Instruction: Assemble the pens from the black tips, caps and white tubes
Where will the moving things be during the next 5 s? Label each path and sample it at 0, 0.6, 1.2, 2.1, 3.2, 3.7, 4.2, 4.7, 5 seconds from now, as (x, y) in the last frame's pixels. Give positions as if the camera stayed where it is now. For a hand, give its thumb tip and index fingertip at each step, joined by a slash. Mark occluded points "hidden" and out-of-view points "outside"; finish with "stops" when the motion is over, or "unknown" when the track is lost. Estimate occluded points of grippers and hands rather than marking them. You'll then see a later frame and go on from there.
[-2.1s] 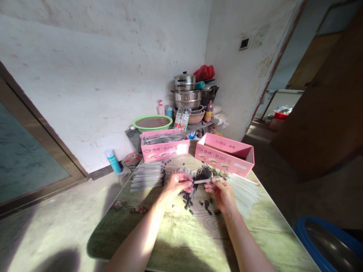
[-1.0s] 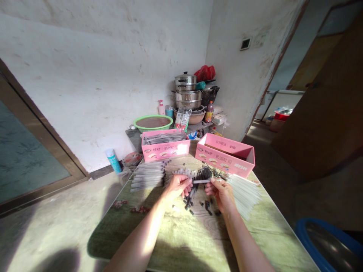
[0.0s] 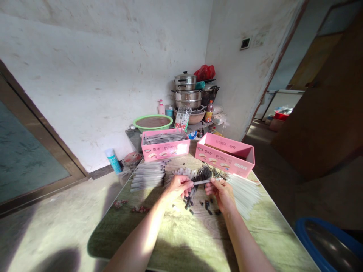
white pen tube: (204, 181) (204, 182) (212, 185) (194, 189) (156, 172) (149, 172) hidden hidden hidden
left hand: (196, 182)/(192, 187) (196, 185)/(191, 184) (174, 210)/(178, 208) (191, 184)/(190, 184) (169, 176)/(172, 174) (140, 175)/(143, 173) (184, 178)/(189, 174) (183, 182)/(188, 177) (186, 181)/(188, 178)
right hand: (210, 178)/(211, 184) (210, 178)/(212, 184) (214, 177)/(214, 181) (197, 192)/(198, 199) (207, 181)/(206, 189) (211, 179)/(213, 187) (208, 185)/(209, 185) (209, 182)/(210, 186) (210, 179)/(210, 178)

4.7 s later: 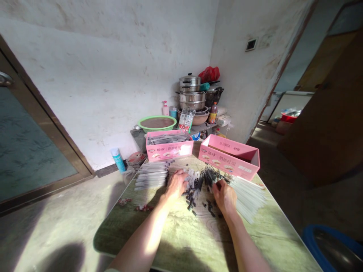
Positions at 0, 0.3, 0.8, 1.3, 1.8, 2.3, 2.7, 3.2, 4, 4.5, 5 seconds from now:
white pen tube: hidden hidden hidden hidden hidden hidden hidden hidden hidden (229, 191) (205, 198)
thin pen refill with black tip: (213, 181) (214, 183) (217, 175) (218, 174) (224, 171) (218, 181) (212, 182) (214, 183) (190, 179) (189, 179) (191, 185)
left hand: (187, 183)/(191, 178) (189, 182)/(192, 179) (195, 182)/(191, 179) (184, 180)/(187, 180) (193, 189)/(197, 191) (205, 192)/(204, 191) (203, 187)/(201, 185) (191, 183)/(192, 182) (194, 177)/(189, 181) (192, 177)/(187, 178) (194, 181)/(190, 182)
right hand: (212, 183)/(214, 188) (214, 181)/(214, 180) (210, 185)/(211, 185) (215, 183)/(216, 185) (217, 182)/(219, 183) (215, 182)/(218, 186) (211, 183)/(214, 187) (211, 182)/(214, 187) (220, 184)/(221, 188) (227, 198)/(227, 199) (203, 191)/(205, 192)

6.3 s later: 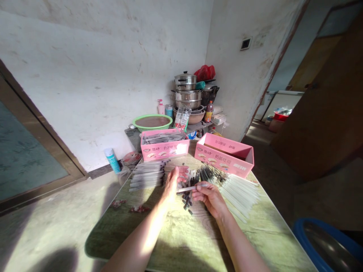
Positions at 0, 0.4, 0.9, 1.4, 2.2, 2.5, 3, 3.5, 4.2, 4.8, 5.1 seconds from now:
white pen tube: (191, 189) (213, 177) (210, 179) (204, 181) (202, 181) (203, 180) (202, 181) (202, 181) (202, 181) (208, 179) (206, 181)
left hand: (176, 165)/(185, 169) (192, 203)/(195, 202) (195, 188)/(191, 186) (193, 181)/(191, 181) (193, 183)/(189, 180) (192, 179)/(189, 179) (192, 179)/(190, 175) (191, 178)/(190, 173) (193, 182)/(192, 176) (184, 179)/(187, 178) unknown
right hand: (197, 186)/(198, 185) (217, 178)/(219, 180) (214, 179)/(215, 180) (210, 180)/(211, 182) (208, 179)/(208, 182) (208, 179)/(208, 182) (208, 178)/(208, 183) (207, 178)/(207, 183) (206, 179)/(207, 183) (212, 177)/(212, 183) (211, 177)/(212, 183)

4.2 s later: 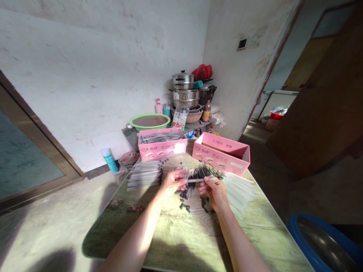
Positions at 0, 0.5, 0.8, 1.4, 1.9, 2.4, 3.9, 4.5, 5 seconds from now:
white pen tube: (199, 180) (205, 178) (204, 180) (202, 190) (198, 191) (198, 193) (184, 181) (184, 181) (145, 165)
left hand: (190, 181)/(189, 174) (182, 178)/(185, 177) unknown
right hand: (204, 177)/(204, 182) (209, 175)/(209, 181) (208, 175)/(209, 181) (203, 177)/(200, 182) (195, 187)/(194, 190) (194, 189)/(193, 191) (193, 188)/(193, 191) (193, 186)/(192, 189) (195, 183)/(194, 187)

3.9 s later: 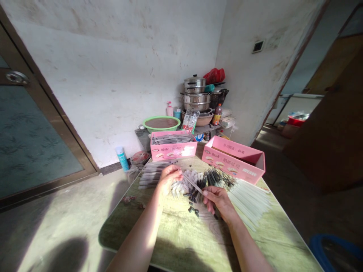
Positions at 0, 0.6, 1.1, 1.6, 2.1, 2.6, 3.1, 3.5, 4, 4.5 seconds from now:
white pen tube: (194, 184) (194, 184) (156, 165) (158, 164) hidden hidden hidden hidden hidden hidden
white pen tube: hidden hidden hidden hidden (236, 196) (232, 192) (223, 193) (218, 191) (218, 191) (234, 183)
left hand: (183, 171)/(179, 170) (186, 171)/(181, 170) (146, 164)/(144, 163) (147, 164)/(147, 162) unknown
right hand: (203, 191)/(202, 195) (203, 190)/(202, 193) (206, 187)/(204, 191) (221, 181)/(219, 186) (233, 198)/(233, 201) (231, 192)/(231, 195) (227, 180)/(228, 187) (222, 182)/(223, 185) (222, 182)/(224, 186) (240, 181)/(243, 186)

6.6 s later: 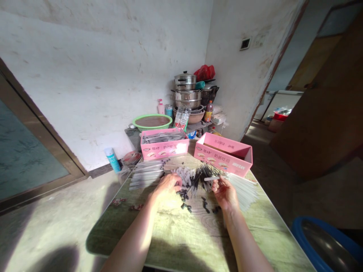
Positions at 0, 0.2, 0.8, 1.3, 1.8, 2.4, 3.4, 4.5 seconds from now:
white pen tube: (214, 178) (213, 178) (203, 179) stops
left hand: (179, 187)/(181, 188) (180, 182)/(181, 183) (191, 181)/(188, 182) (190, 180)/(188, 182) (192, 180)/(188, 180) (191, 180)/(187, 178) (188, 187)/(190, 189) (191, 178)/(188, 177)
right hand: (219, 176)/(220, 179) (218, 176)/(219, 179) (211, 177)/(211, 180) stops

